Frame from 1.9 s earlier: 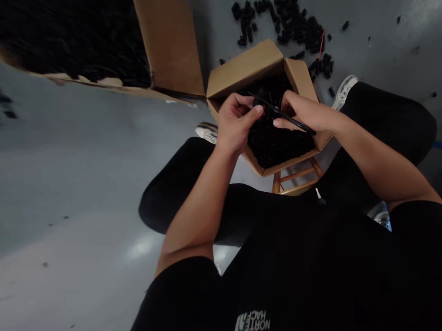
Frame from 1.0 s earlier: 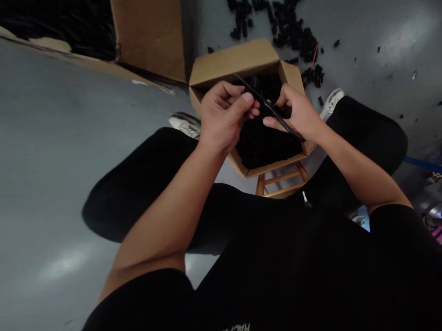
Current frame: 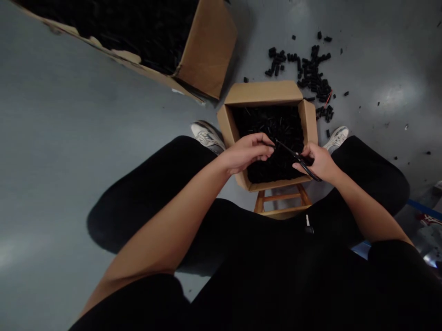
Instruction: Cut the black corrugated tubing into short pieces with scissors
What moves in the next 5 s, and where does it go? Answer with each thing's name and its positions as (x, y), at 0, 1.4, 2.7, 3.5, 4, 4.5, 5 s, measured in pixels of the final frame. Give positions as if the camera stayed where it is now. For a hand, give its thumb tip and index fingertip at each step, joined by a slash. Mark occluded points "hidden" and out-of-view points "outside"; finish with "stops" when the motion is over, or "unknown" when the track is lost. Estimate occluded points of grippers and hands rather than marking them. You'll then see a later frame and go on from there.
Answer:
black-handled scissors: (297, 155) (300, 169) (300, 156) (300, 158) (299, 159) (297, 148) (297, 148)
black corrugated tube piece: hidden (249, 117) (279, 146) (276, 146) (279, 147) (284, 130) (289, 140)
left hand: (274, 154)/(272, 149) (257, 121)/(249, 115) (282, 164)/(273, 138) (280, 165)/(274, 139) (281, 166)/(275, 140) (287, 138)/(269, 133) (293, 145)/(272, 139)
right hand: (292, 166)/(304, 157) (307, 173)/(301, 162) (297, 170)/(305, 156) (297, 173)/(304, 159) (296, 173)/(304, 161) (292, 163)/(300, 149) (288, 163)/(296, 145)

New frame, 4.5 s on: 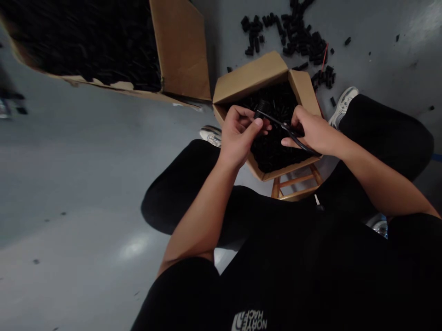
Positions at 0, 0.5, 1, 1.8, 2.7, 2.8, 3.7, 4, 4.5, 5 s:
black-handled scissors: (285, 127) (283, 127) (285, 132) (287, 138) (301, 156) (294, 153) (320, 138) (329, 134) (317, 139) (316, 140)
large torn cardboard box of tubing: (104, 41) (104, 41) (104, 41) (104, 41) (104, 41) (104, 41) (104, 41) (104, 41) (62, 21) (60, 30)
black corrugated tube piece: (261, 111) (267, 121) (270, 132) (267, 134) hidden hidden hidden hidden hidden hidden
left hand: (263, 119)/(250, 118) (269, 127)/(253, 125) (268, 135)/(261, 137) (270, 139)/(262, 142) (269, 162)/(270, 151) (269, 158)/(269, 149) (194, 138)/(197, 127) (157, 130)/(133, 110) (155, 79)/(138, 84) (185, 87)/(176, 91)
right hand: (284, 145)/(289, 127) (276, 146)/(282, 124) (282, 152)/(284, 128) (286, 156)/(288, 136) (305, 161)/(300, 147) (297, 161)/(293, 145) (315, 155)/(320, 136) (327, 150)/(336, 133) (315, 145)/(317, 140) (317, 147)/(318, 143)

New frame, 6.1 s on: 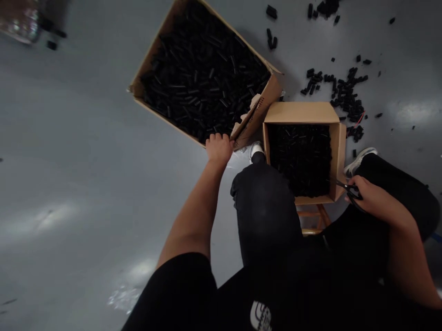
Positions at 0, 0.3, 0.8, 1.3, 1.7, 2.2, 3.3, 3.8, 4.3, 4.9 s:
black-handled scissors: (347, 188) (346, 189) (349, 190) (347, 180) (349, 181) (349, 183) (349, 179) (353, 179) (359, 188) (346, 232)
large torn cardboard box of tubing: (202, 74) (206, 82) (208, 100) (201, 96) (192, 98) (149, 164) (191, 170) (188, 181) stops
black corrugated tube piece: hidden hidden hidden hidden hidden hidden hidden (182, 202) (155, 193) (318, 229)
left hand: (234, 143)/(229, 141) (233, 148)/(230, 149) (209, 154)/(208, 157) (206, 148)/(203, 148) (204, 164)/(202, 160) (201, 215)/(199, 207) (226, 200)/(228, 200) (190, 204)/(189, 200) (168, 193)/(155, 186) (332, 212)/(325, 217)
right hand: (347, 196)/(350, 191) (347, 197)/(349, 191) (347, 198)/(349, 192) (344, 189)/(349, 182) (346, 187)/(351, 182) (346, 189)/(350, 183) (344, 185)/(350, 177) (350, 185)/(355, 177) (357, 195)/(362, 188) (342, 250)/(344, 227)

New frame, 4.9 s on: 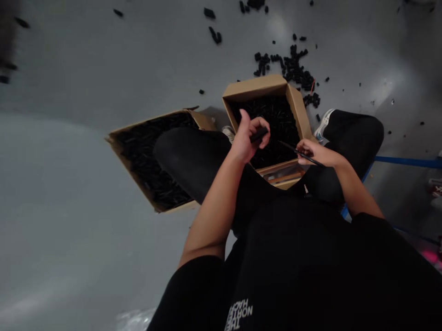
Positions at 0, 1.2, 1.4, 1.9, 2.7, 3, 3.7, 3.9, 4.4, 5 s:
black-handled scissors: (298, 152) (298, 139) (295, 137) (296, 142) (292, 143) (294, 145) (293, 147) (292, 147) (292, 151) (291, 154)
black corrugated tube piece: (258, 135) (281, 126) (279, 126) (284, 131) (281, 129) (284, 136) (286, 141) (286, 142) (285, 145) (272, 144)
left hand: (250, 103)/(267, 131) (282, 119)/(272, 121) (283, 122)/(272, 124) (287, 130)/(277, 129) (286, 129)/(270, 134) (290, 134)/(276, 138) (290, 139)/(279, 144) (291, 139)/(277, 146) (290, 144)/(274, 144) (280, 144)/(266, 141)
right hand: (296, 163)/(298, 152) (286, 146)/(298, 138) (285, 147)/(297, 139) (282, 147)/(294, 140) (285, 151)/(295, 143) (289, 152)/(297, 144) (288, 153)/(293, 144) (289, 153)/(293, 145) (291, 157)/(293, 150) (289, 158)/(291, 152)

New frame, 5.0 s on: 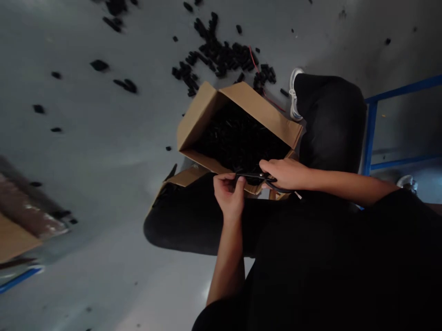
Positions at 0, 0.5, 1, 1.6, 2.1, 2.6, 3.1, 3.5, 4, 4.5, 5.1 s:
black-handled scissors: (262, 177) (264, 178) (263, 165) (283, 137) (262, 121) (243, 168) (254, 171) (256, 167) (256, 165) (249, 164) (246, 171)
black corrugated tube piece: (238, 178) (248, 185) hidden hidden hidden hidden hidden hidden hidden hidden hidden
black corrugated tube piece: hidden hidden hidden hidden (267, 89) (210, 160) (219, 182) (221, 175) (227, 167) (231, 169) (230, 170)
left hand: (244, 174)/(231, 178) (254, 178)/(242, 185) (254, 144)/(253, 137) (285, 96)/(289, 99) (267, 98)/(272, 86) (225, 173)/(206, 151) (227, 201)/(213, 167) (231, 192)/(218, 162) (234, 185)/(218, 154) (235, 172)/(224, 171) (224, 176)/(228, 177)
right hand: (262, 185)/(263, 172) (261, 188)/(263, 175) (257, 183)/(264, 166) (296, 143)/(281, 144) (248, 128)/(256, 132) (230, 191)/(243, 168) (257, 185)/(258, 167) (259, 181)/(260, 164) (258, 178)/(260, 163) (246, 181)/(249, 162) (245, 187)/(253, 169)

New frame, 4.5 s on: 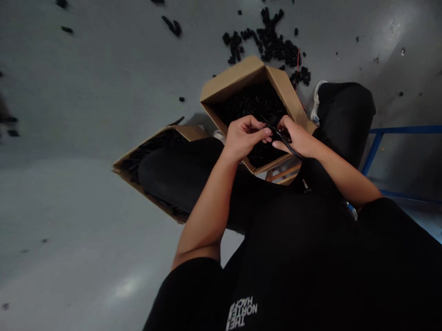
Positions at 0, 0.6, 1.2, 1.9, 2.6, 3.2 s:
black-handled scissors: (279, 133) (278, 136) (288, 144) (289, 145) (291, 146) (280, 124)
black corrugated tube piece: hidden hidden hidden (282, 58) (278, 45) (246, 115)
left hand: (273, 130)/(257, 129) (266, 128)/(258, 137) (260, 129)/(259, 129) (285, 69)/(286, 67) (281, 44)/(277, 48) (251, 117)/(246, 123)
right hand: (271, 147)/(279, 132) (271, 149)/(283, 137) (287, 151)/(288, 144) (310, 155)/(301, 146) (294, 150)/(293, 146) (275, 136)/(281, 125)

